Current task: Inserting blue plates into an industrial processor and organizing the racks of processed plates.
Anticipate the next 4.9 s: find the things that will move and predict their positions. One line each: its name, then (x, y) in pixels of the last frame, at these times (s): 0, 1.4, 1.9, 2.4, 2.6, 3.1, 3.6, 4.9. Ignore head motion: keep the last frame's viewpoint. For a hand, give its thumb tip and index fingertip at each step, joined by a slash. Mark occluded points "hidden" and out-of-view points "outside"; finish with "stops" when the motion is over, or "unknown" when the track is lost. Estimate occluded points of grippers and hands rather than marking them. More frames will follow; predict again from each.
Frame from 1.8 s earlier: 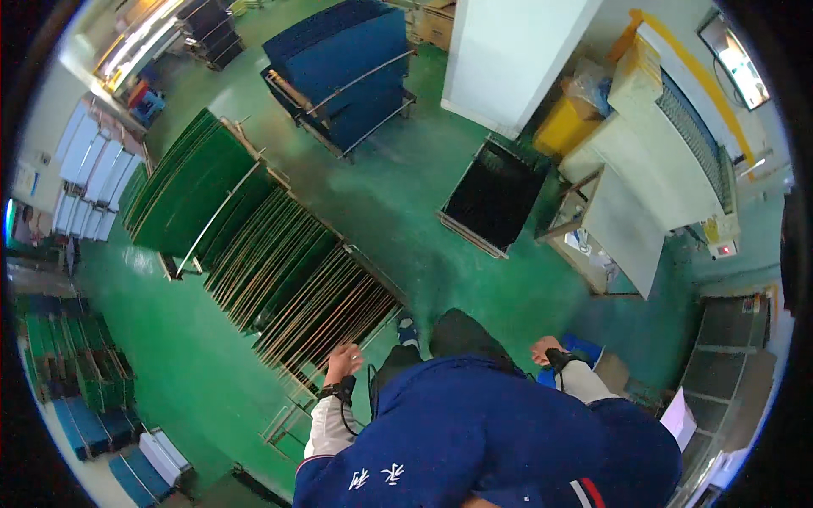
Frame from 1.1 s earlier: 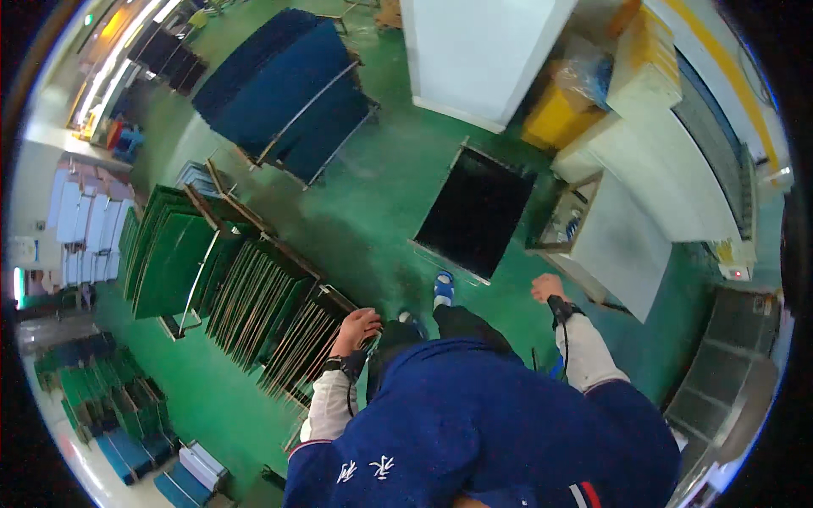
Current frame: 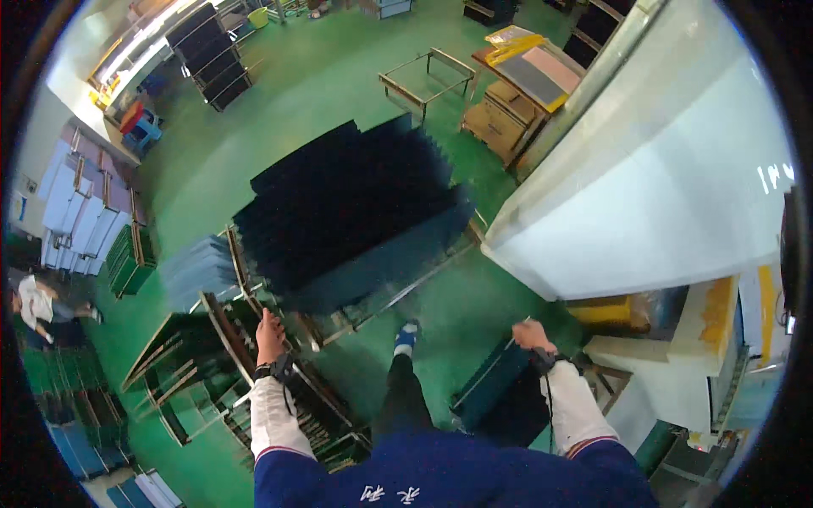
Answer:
metal rack of blue plates: (356, 229) (431, 293) (534, 448) (558, 500) (563, 495) (619, 468) (646, 448) (644, 433)
left hand: (268, 311)/(277, 314) (296, 322)/(308, 325) (447, 397)/(446, 404) (539, 435)/(535, 439) (563, 434)/(557, 439) (607, 422)/(605, 425) (635, 413)/(635, 416) (516, 481)/(512, 482)
right hand: (516, 334)/(520, 339) (544, 328)/(544, 335) (571, 492)/(569, 487) outside outside outside (644, 491)/(643, 488) (650, 475)/(653, 473)

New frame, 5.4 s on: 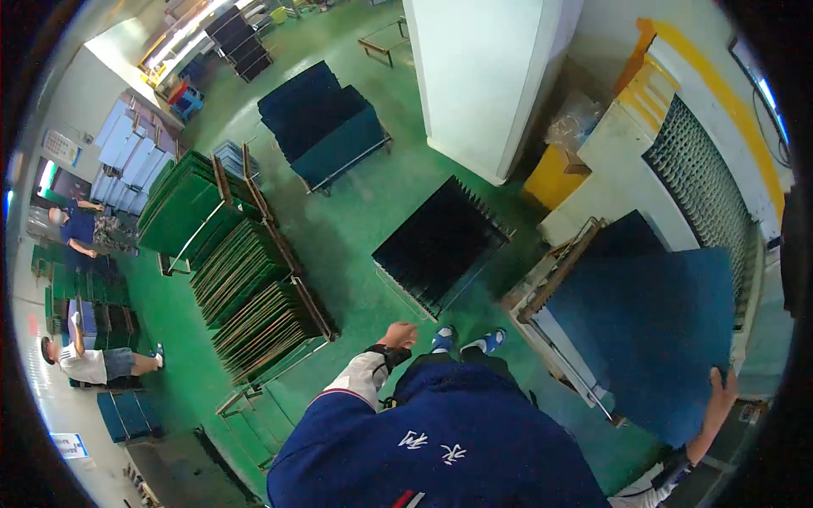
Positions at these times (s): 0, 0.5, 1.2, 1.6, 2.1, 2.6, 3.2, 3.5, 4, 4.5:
blue plate: (648, 337) (718, 280) (724, 205) (727, 191) (722, 173) stops
blue plate: hidden hidden hidden hidden hidden hidden hidden hidden (586, 323) (595, 307)
left hand: (413, 326)/(414, 328) (414, 317)/(412, 316) (412, 329)/(413, 335) (414, 337)/(415, 339) (424, 355)/(422, 356) (435, 339)/(434, 341) (416, 352)/(417, 354) (404, 364)/(407, 369) (398, 367)/(400, 368) (396, 375)/(400, 378)
right hand: (716, 370)/(722, 362) (724, 369)/(718, 368) (723, 250)/(719, 251) (706, 224)/(714, 221) (710, 212)/(715, 210) (689, 256)/(690, 246) (615, 343)/(625, 323) (612, 342)/(623, 322) (616, 344)/(634, 325) (634, 324)/(644, 314)

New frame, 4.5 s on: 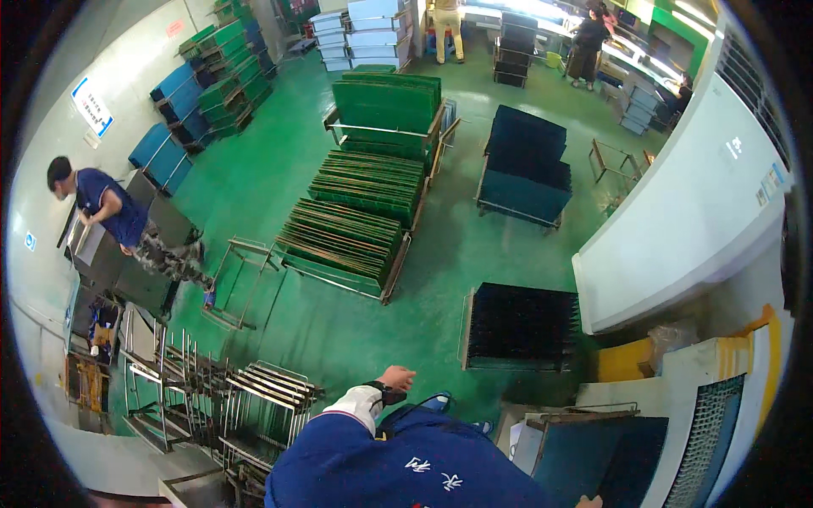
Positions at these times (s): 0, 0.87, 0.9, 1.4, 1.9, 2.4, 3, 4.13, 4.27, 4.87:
blue plate: (578, 462) (580, 468) (580, 471) (647, 503) (688, 490) (698, 476) (700, 470) (724, 439) stops
left hand: (415, 372)/(412, 377) (432, 382)/(429, 385) (432, 383)/(429, 385) (439, 385)/(438, 384) (467, 378)/(464, 380) (468, 381)/(463, 383) (473, 387)/(468, 386) (442, 386)/(438, 389) (431, 384)/(428, 388) (418, 376)/(415, 381)
right hand: (589, 495)/(599, 496) (588, 498)/(599, 498) (591, 500)/(601, 499) outside outside outside/(649, 506) (658, 507)/(653, 503) (586, 502)/(594, 501) (592, 498)/(602, 496) (590, 500)/(599, 503)

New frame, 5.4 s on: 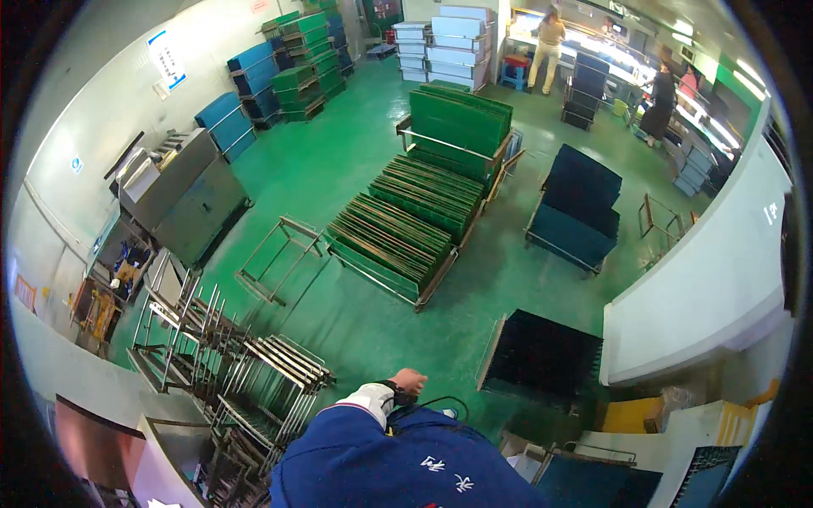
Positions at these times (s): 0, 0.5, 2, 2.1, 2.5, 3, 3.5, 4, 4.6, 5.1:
left hand: (427, 377)/(425, 383) (420, 376)/(419, 381) (406, 243)/(406, 236) (410, 285)/(411, 283) (383, 389)/(389, 390) (384, 410)/(391, 411) (403, 205)/(392, 185) (361, 61)/(335, 33) (341, 65)/(318, 40) (360, 110)/(342, 83)

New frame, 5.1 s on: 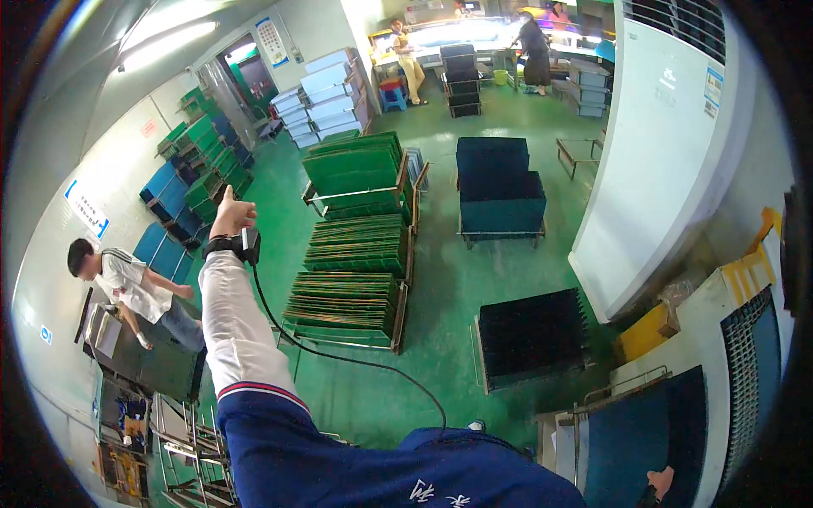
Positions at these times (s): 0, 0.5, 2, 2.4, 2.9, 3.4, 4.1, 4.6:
left hand: (252, 206)/(230, 188) (276, 225)/(262, 208) (392, 451)/(433, 423) (405, 452)/(446, 428) (400, 457)/(447, 432) (408, 464)/(448, 437) (434, 471)/(483, 445) (466, 472)/(514, 448)
right hand: (659, 468)/(662, 468) (660, 468)/(667, 466) (655, 475)/(660, 473) (655, 477)/(659, 475) (657, 476)/(663, 472) (657, 473)/(664, 467) (654, 474)/(663, 471) (640, 476)/(651, 475)

